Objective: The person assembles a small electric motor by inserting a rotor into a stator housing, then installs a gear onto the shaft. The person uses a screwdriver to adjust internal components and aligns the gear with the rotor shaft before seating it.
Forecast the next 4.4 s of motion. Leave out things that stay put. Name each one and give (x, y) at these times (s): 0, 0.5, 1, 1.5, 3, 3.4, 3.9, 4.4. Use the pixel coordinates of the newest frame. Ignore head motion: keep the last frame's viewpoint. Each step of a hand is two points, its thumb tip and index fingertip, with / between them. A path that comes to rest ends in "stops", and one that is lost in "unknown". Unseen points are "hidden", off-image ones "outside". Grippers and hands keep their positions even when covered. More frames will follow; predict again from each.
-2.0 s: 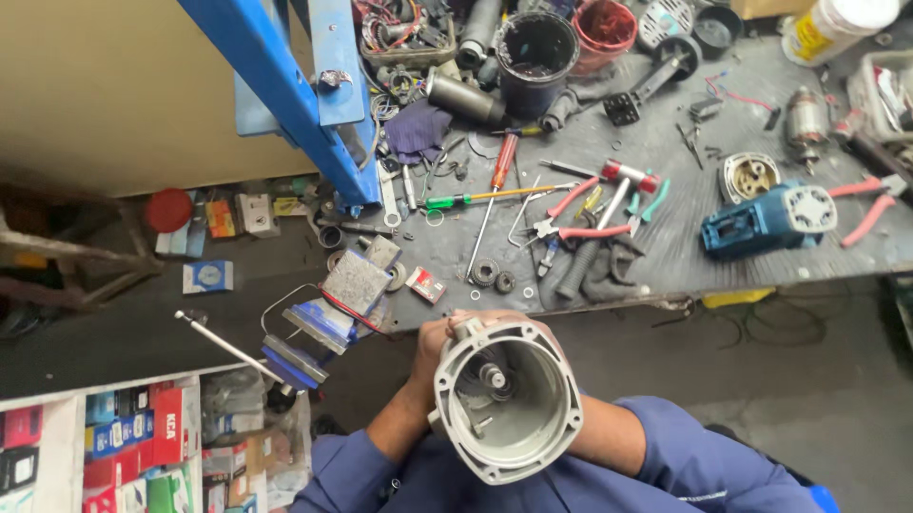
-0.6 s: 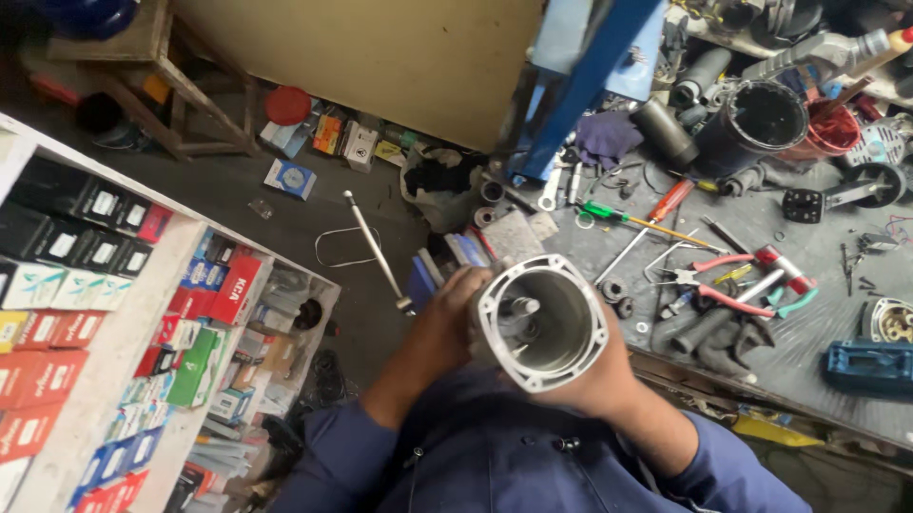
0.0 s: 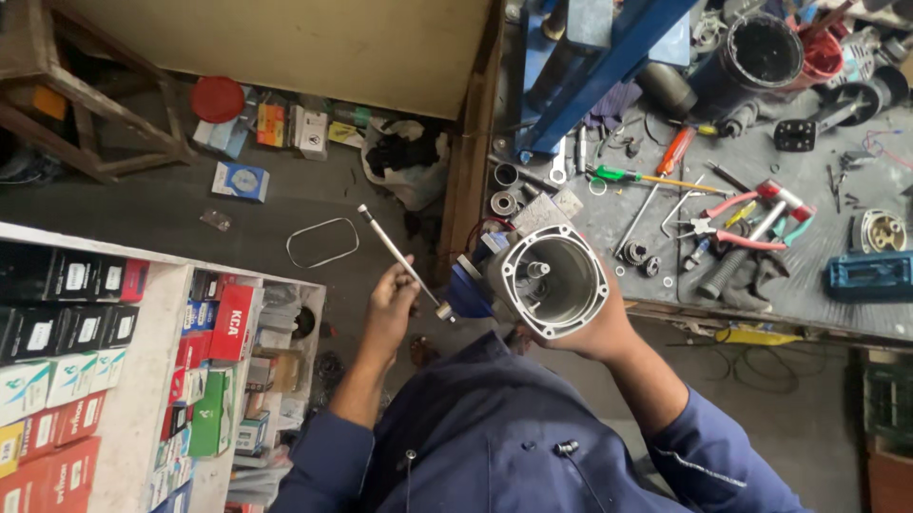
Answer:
silver aluminium gear housing: (551, 282) (547, 285) (544, 282) (541, 292) (538, 279) (530, 273) stops
steel vise handle: (405, 262) (487, 356) (418, 265) (460, 327) (433, 276) hidden hidden hidden
left hand: (424, 270)/(420, 241) (484, 368)/(514, 339) (363, 184)/(389, 189) (550, 392)/(538, 386) (445, 227)/(434, 245) (429, 221)/(417, 192) (489, 283)/(494, 224) (689, 284)/(711, 257)
right hand: (528, 332)/(554, 238) (521, 328)/(528, 241) (524, 320)/(526, 236) (527, 324)/(529, 245) (535, 331)/(537, 231) (582, 322)/(595, 248) (630, 354)/(628, 318) (856, 301)/(871, 283)

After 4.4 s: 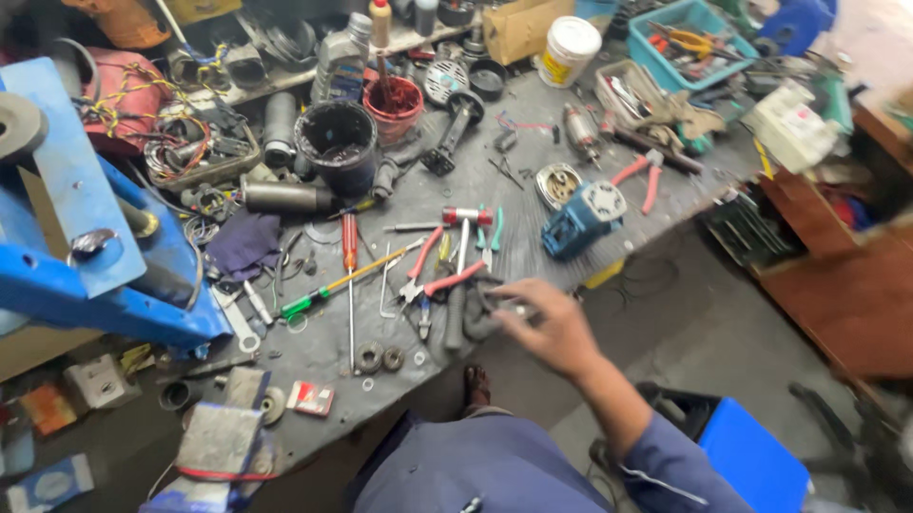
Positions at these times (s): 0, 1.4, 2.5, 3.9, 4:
blue motor housing: (583, 219) (615, 254) (615, 226) stops
dark grey rag: (481, 306) hidden hidden (482, 283) (484, 263)
left hand: (282, 479)/(257, 460) (543, 210)/(540, 200) (571, 207)/(542, 141) (488, 273)/(482, 271) (479, 251)/(476, 250)
right hand: (506, 317)/(506, 293) (635, 253)/(679, 203) (634, 218)/(641, 164) (626, 234)/(656, 198) (622, 248)/(648, 223)

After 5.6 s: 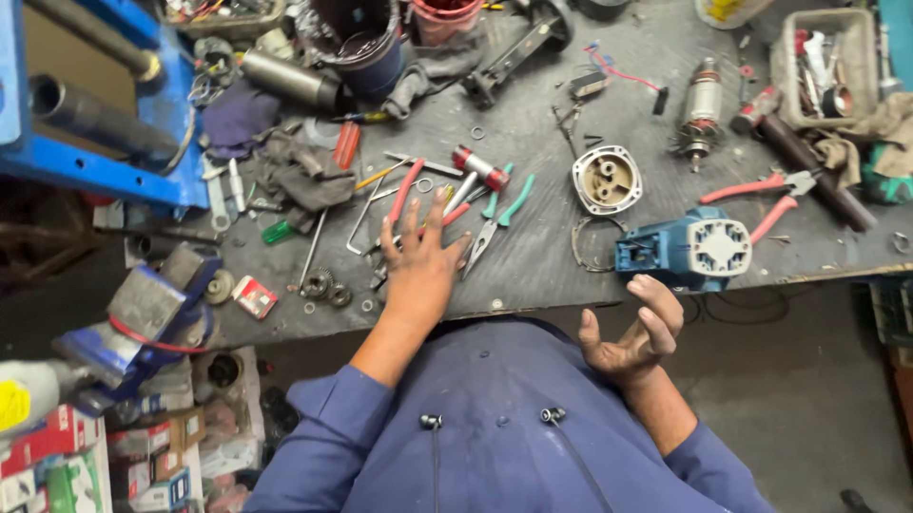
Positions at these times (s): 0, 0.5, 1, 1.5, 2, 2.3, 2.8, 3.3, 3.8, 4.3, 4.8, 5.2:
silver aluminium gear housing: (26, 393) (26, 393) (26, 393) (26, 393) (26, 393) (26, 393) (26, 393) (26, 393) outside outside outside outside
small metal pin: hidden hidden (322, 356) outside outside outside outside outside outside outside outside outside
left hand: (462, 253)/(468, 239) (447, 267)/(436, 266) (299, 379)/(285, 366) outside outside outside outside outside outside outside outside outside
right hand: (588, 307)/(647, 309) (522, 302)/(524, 270) (351, 349)/(342, 341) (57, 501)/(58, 490) outside outside outside outside outside outside outside outside

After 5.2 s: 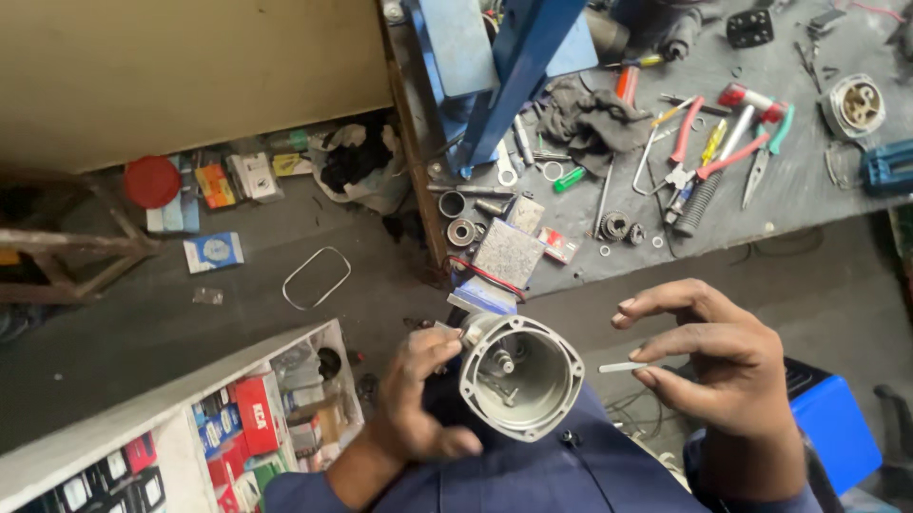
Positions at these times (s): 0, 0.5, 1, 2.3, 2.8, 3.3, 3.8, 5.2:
silver aluminium gear housing: (518, 375) (490, 379) (477, 385) hidden (468, 408) (468, 408) (468, 408) (506, 371)
small metal pin: (621, 366) (546, 362) hidden hidden hidden hidden (518, 407) hidden
left hand: (472, 432)/(443, 333) (464, 425)/(477, 306) (482, 415)/(445, 311) (426, 444)/(334, 343) (429, 431)/(353, 335) (429, 419)/(363, 323) (447, 428)/(424, 404) (510, 419)/(499, 401)
right hand: (633, 372)/(636, 351) (573, 363)/(568, 341) (505, 423)/(486, 395) (502, 428)/(488, 402) (497, 412)/(467, 393) (500, 396)/(480, 378) (545, 429)/(527, 407) (519, 402)/(487, 320)

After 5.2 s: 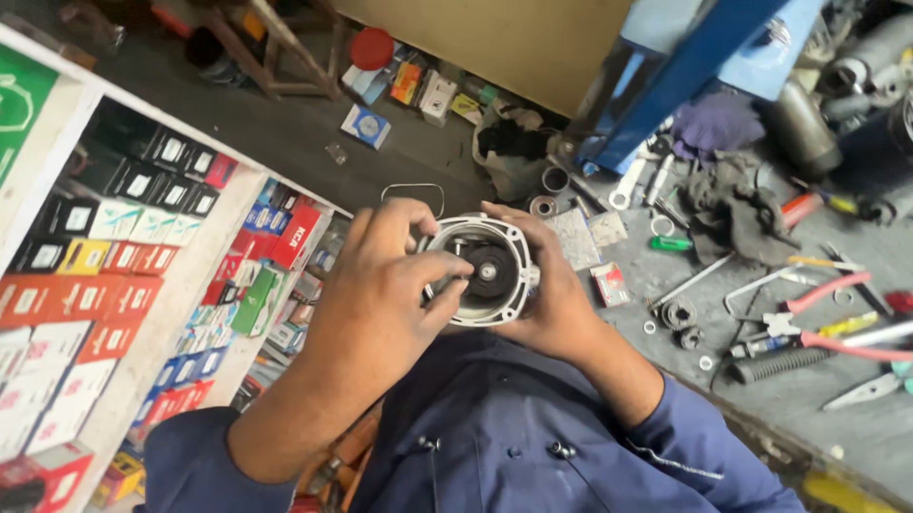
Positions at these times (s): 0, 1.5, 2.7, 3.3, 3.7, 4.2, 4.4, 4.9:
left hand: (454, 295)/(457, 272) (462, 286)/(453, 267) (448, 261)/(444, 264) (450, 265)/(446, 265) (450, 262)/(449, 263) (450, 259)/(450, 262) (457, 269)/(451, 261) (460, 275)/(451, 258)

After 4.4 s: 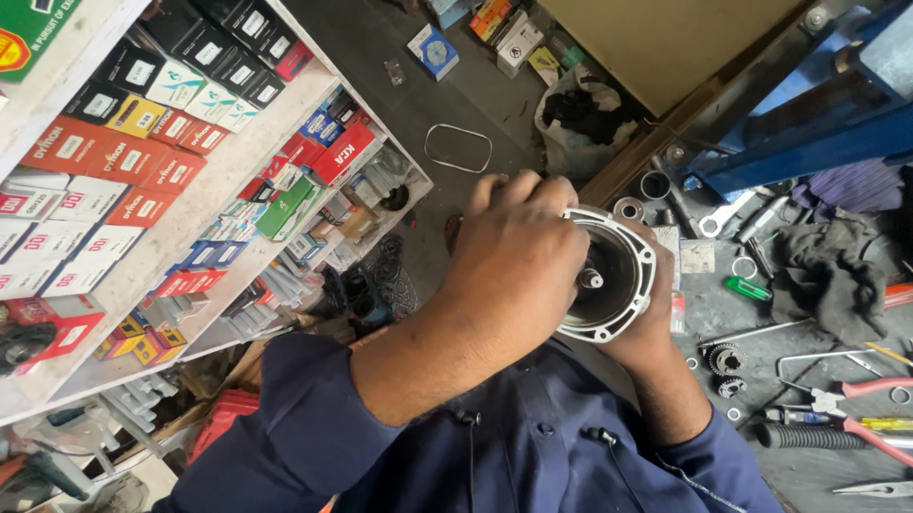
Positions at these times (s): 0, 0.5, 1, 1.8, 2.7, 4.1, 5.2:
silver aluminium gear housing: (599, 274) (600, 274) (599, 274) (598, 274) (600, 273) (604, 275) (618, 275)

